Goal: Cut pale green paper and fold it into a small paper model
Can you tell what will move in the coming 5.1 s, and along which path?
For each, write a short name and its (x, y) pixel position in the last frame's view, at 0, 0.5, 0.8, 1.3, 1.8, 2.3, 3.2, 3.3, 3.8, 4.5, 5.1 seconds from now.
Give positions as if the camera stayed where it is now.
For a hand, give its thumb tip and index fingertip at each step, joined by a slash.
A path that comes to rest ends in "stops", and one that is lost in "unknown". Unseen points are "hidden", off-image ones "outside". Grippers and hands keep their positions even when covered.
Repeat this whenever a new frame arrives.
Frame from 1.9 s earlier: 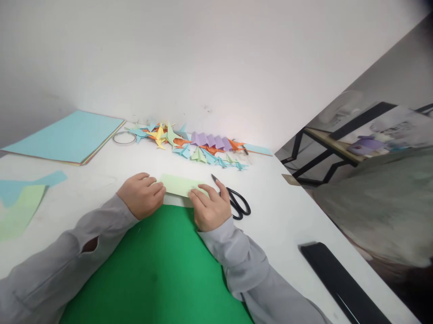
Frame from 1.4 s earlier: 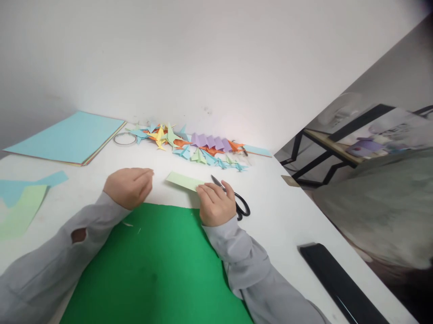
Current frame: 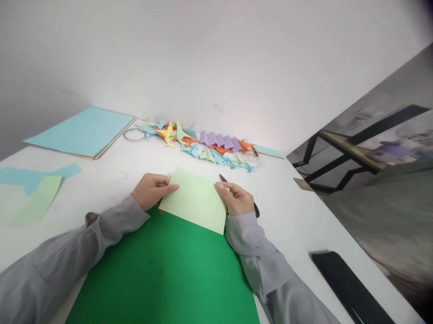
pale green paper square: (195, 200) (197, 202) (194, 212) (176, 265) (186, 238) (196, 216) (178, 254) (174, 254) (167, 222) (191, 226) (194, 190)
left hand: (181, 186)/(175, 193) (181, 186)/(170, 200) (183, 189)/(177, 192) (187, 221)/(183, 228) (177, 209)/(176, 214) (169, 192)/(162, 194) (182, 220)/(180, 228) (180, 217)/(177, 224) (168, 198)/(166, 199) (173, 193)/(162, 200) (162, 157)/(169, 176)
right hand: (217, 184)/(216, 185) (216, 186)/(216, 189) (212, 189)/(212, 193) (184, 219)/(192, 222) (199, 201)/(204, 209) (216, 191)/(219, 199) (187, 221)/(188, 228) (190, 221)/(190, 227) (210, 201)/(213, 207) (206, 201)/(206, 206) (220, 189)/(218, 193)

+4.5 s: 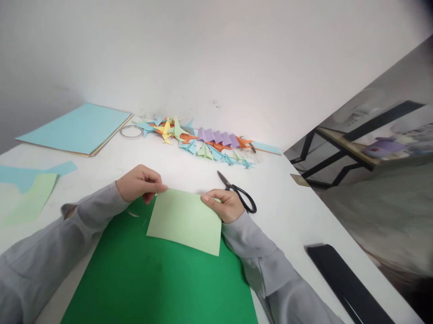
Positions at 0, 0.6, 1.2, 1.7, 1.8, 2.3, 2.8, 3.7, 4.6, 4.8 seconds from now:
pale green paper square: (186, 221) (190, 185) (191, 196) (187, 202) (187, 202) (186, 209) (190, 195) (184, 176) (187, 207) (184, 210)
left hand: (168, 188)/(157, 195) (156, 151)/(164, 171) (191, 208)/(188, 215) (192, 205)/(193, 202) (192, 206)/(195, 201) (192, 214)/(195, 207) (169, 184)/(182, 184) (184, 191)/(181, 185) (190, 202)/(189, 203) (191, 205)/(189, 207)
right hand: (201, 196)/(202, 201) (215, 184)/(213, 188) (199, 192)/(196, 190) (197, 194)/(195, 190) (197, 194)/(194, 190) (210, 182)/(210, 193) (224, 179)/(210, 185) (200, 191)/(204, 187) (207, 183)/(210, 196) (210, 182)/(213, 189)

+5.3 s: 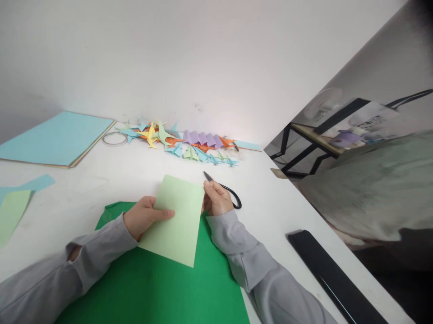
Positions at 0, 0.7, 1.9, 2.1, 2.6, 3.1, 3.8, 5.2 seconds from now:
pale green paper square: (175, 219) (161, 188) (145, 173) (145, 174) (141, 172) (143, 176) (144, 177) (147, 179)
black-handled scissors: (224, 193) (224, 193) (215, 185) (219, 181) (202, 209) (201, 221) (198, 226) (199, 229)
left hand: (179, 214)/(178, 215) (167, 189)/(162, 187) (145, 172)/(147, 167) (146, 173)/(147, 168) (145, 172)/(144, 168) (143, 175)/(146, 169) (144, 177)/(147, 171) (147, 178)/(149, 171)
right hand: (202, 181)/(206, 194) (180, 201)/(185, 213) (220, 191)/(216, 185) (218, 184)/(222, 179) (211, 202)/(189, 190) (213, 200)/(179, 205) (198, 201)/(178, 191) (201, 198)/(158, 213)

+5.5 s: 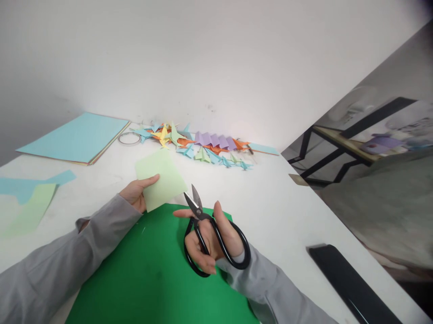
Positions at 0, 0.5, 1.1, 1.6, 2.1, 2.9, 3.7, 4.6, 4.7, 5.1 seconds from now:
pale green paper square: (161, 179) (164, 178) (164, 178) (158, 171) (161, 170) (163, 175) stops
left hand: (162, 179)/(164, 172) (164, 180)/(166, 169) (173, 190)/(172, 171) (174, 185)/(170, 168) (173, 184)/(170, 167) (173, 187)/(173, 174) (176, 189)/(177, 180) stops
right hand: (214, 200)/(171, 209) (214, 199)/(197, 254) (217, 197)/(201, 254) (216, 196)/(195, 247) (221, 200)/(197, 223) (223, 199)/(200, 239) (222, 197)/(191, 214) (221, 196)/(186, 196) (222, 196)/(186, 197) (223, 196)/(196, 227)

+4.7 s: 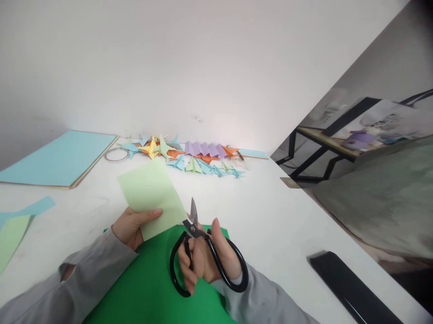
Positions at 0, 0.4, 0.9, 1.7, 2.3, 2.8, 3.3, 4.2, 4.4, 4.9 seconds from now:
pale green paper square: (152, 197) (151, 197) (155, 201) (159, 206) (155, 209) stops
black-handled scissors: (204, 250) (206, 252) (206, 252) (209, 257) (209, 258) (209, 250) (210, 255) (211, 254) (210, 255) (213, 253)
left hand: (164, 210)/(165, 199) (162, 210)/(163, 198) (165, 214)/(169, 202) (163, 218)/(173, 206) (160, 209)/(168, 199) (161, 204)/(166, 195) (160, 207)/(165, 199) (162, 208)/(165, 199) (164, 210)/(169, 201) (162, 208)/(164, 200)
right hand: (213, 214)/(175, 219) (214, 213)/(187, 254) (214, 217)/(188, 261) (210, 214)/(175, 228) (210, 214)/(177, 218) (217, 210)/(181, 208) (213, 212)/(174, 221) (209, 211)/(177, 237) (210, 212)/(176, 232) (211, 210)/(193, 253)

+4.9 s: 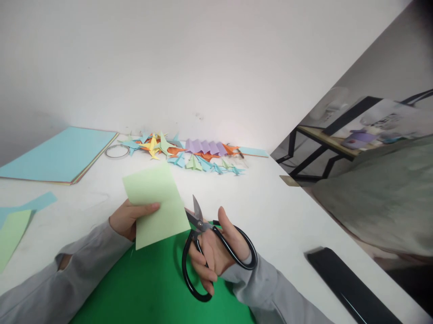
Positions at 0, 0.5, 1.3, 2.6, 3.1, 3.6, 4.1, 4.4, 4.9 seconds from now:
pale green paper square: (156, 204) (158, 209) (160, 211) (164, 218) (163, 224) (163, 221) (166, 229) (165, 225) (168, 234)
left hand: (162, 205)/(165, 196) (166, 208)/(169, 203) (167, 208)/(167, 201) (167, 213)/(176, 204) (163, 207)/(172, 201) (163, 205)/(166, 199) (166, 211)/(174, 204) (164, 209)/(170, 200) (166, 215)/(175, 209)
right hand: (211, 207)/(193, 248) (216, 210)/(200, 261) (218, 208)/(201, 259) (208, 205)/(179, 230) (210, 207)/(173, 222) (214, 204)/(178, 214) (214, 207)/(176, 224) (217, 204)/(180, 212) (216, 206)/(175, 233)

